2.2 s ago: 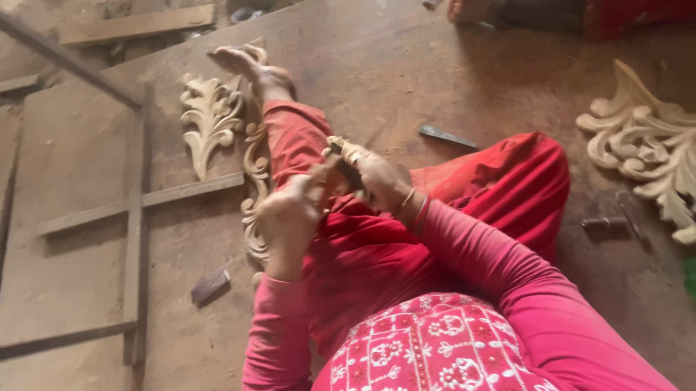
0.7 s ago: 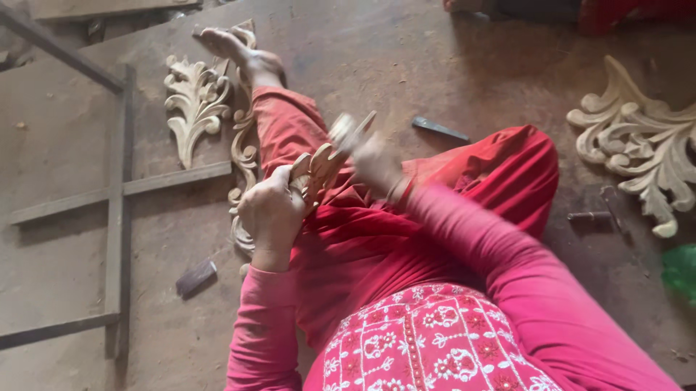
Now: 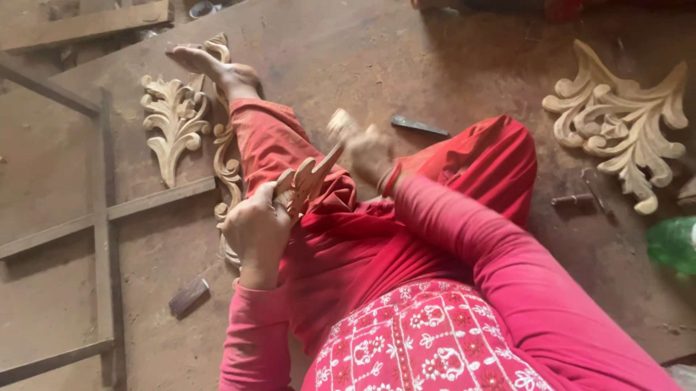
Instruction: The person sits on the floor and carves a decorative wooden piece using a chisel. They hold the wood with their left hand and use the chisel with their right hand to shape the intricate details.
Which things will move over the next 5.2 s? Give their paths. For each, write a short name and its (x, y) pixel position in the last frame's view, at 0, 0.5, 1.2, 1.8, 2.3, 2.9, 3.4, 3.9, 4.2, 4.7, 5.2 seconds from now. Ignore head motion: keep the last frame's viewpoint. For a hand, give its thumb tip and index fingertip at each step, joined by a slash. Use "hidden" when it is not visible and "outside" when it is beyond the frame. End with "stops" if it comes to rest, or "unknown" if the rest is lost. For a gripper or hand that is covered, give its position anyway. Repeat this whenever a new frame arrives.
carved wooden leaf ornament: (306, 180) (298, 185) (295, 167) (317, 161) (326, 155) (346, 137) (343, 139) (344, 140) (346, 140) (342, 142) (348, 145)
small dark folded sandpaper: hidden hidden (356, 150) (365, 138) (405, 121) (442, 105) hidden hidden hidden hidden (363, 107)
left hand: (275, 199)/(276, 186) (270, 196)/(270, 186) (311, 209)/(265, 180) (296, 226)/(299, 200) (286, 193)/(289, 186) (311, 145)/(315, 139) (321, 146)/(317, 143) (321, 154)/(319, 150) (318, 150)/(321, 150) (321, 151)/(318, 149) (329, 152)/(325, 153)
right hand: (342, 149)/(327, 129) (332, 177)/(325, 157) (339, 143)/(337, 137) (350, 121)/(349, 123) (405, 125)/(405, 115) (433, 113)/(441, 92) (367, 120)/(359, 97) (382, 131)/(381, 124) (402, 108)/(392, 89) (370, 140)/(361, 115) (375, 127)/(360, 111)

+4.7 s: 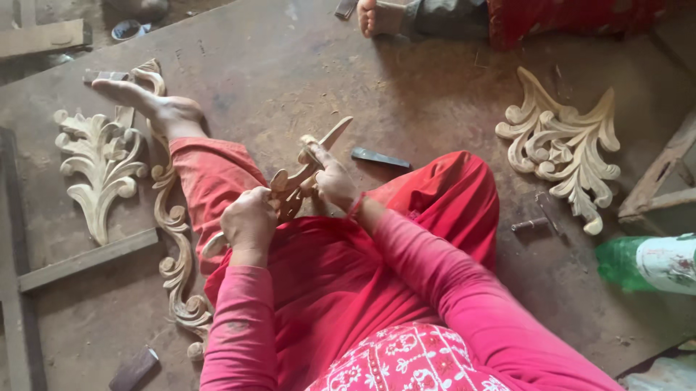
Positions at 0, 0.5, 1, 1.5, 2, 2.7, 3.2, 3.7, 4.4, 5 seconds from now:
carved wooden leaf ornament: (295, 185) (302, 187) (295, 184) (300, 184) (302, 184) (301, 185) (306, 187) (302, 187) (279, 200) (286, 185)
small dark folded sandpaper: hidden (315, 146) (316, 159) (317, 170) (319, 168) (320, 168) (321, 169) (305, 166) (281, 181) (277, 207)
left hand: (271, 197)/(268, 195) (281, 197)/(277, 198) (283, 197)/(278, 195) (284, 197)/(283, 198) (288, 197)/(283, 196) (286, 199)/(283, 200) (289, 200)/(286, 199) (292, 201)/(288, 201) (261, 218)/(240, 198) (272, 223)/(265, 217)
right hand: (323, 175)/(311, 148) (329, 167)/(312, 150) (321, 172)/(310, 166) (323, 187)/(314, 166) (325, 182)/(317, 167) (322, 179)/(303, 163) (327, 187)/(328, 172) (309, 171)/(301, 167) (295, 192)/(272, 177) (292, 215)/(271, 195)

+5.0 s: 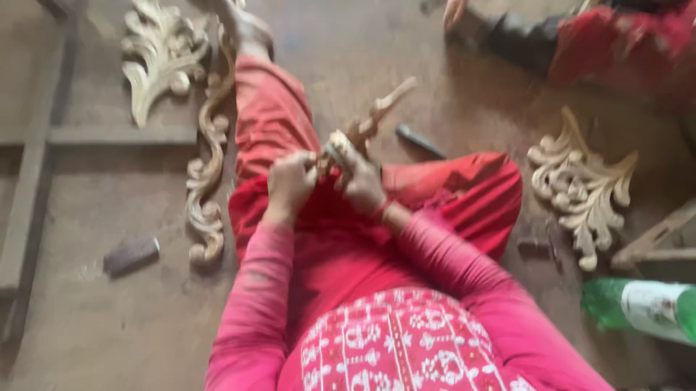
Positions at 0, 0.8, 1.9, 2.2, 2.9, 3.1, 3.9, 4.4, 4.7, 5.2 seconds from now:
carved wooden leaf ornament: (350, 139) (366, 156) (363, 143) (362, 141) (363, 146) (377, 149) (391, 149) (374, 150) (369, 159) (371, 162)
small dark folded sandpaper: (336, 155) (341, 178) (339, 171) (332, 168) (372, 167) (374, 170) (394, 174) (384, 147) (386, 149) (402, 170)
left hand: (323, 169)/(317, 162) (322, 177)/(315, 170) (317, 170)/(317, 164) (318, 171)/(315, 166) (325, 164)/(327, 155) (348, 164)/(350, 150) (378, 173)/(377, 164) (357, 184)/(358, 174) (355, 187)/(357, 180) (357, 190)/(360, 183)
right hand: (345, 168)/(336, 141) (345, 189)/(345, 163) (343, 181)/(338, 166) (343, 175)/(337, 161) (373, 173)/(371, 166) (369, 160)/(366, 161) (377, 179)/(382, 177) (386, 139)/(383, 137) (381, 144)/(388, 146) (392, 170)/(395, 169)

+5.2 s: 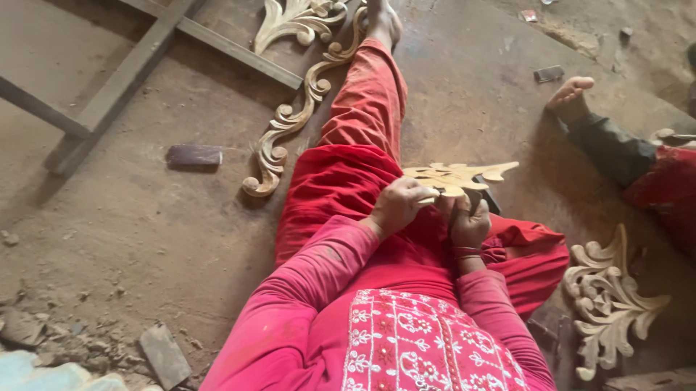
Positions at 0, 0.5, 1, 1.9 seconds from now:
carved wooden leaf ornament: (455, 178) (419, 140) (422, 143) (446, 147)
small dark folded sandpaper: (473, 198) (458, 196) (447, 179) (430, 174)
left hand: (430, 197)/(435, 192) (385, 158)/(382, 146) (395, 132)/(394, 128) (422, 147)/(422, 149)
right hand: (464, 194)/(466, 194) (456, 194)/(462, 193) (442, 178)/(446, 181) (424, 172)/(430, 171)

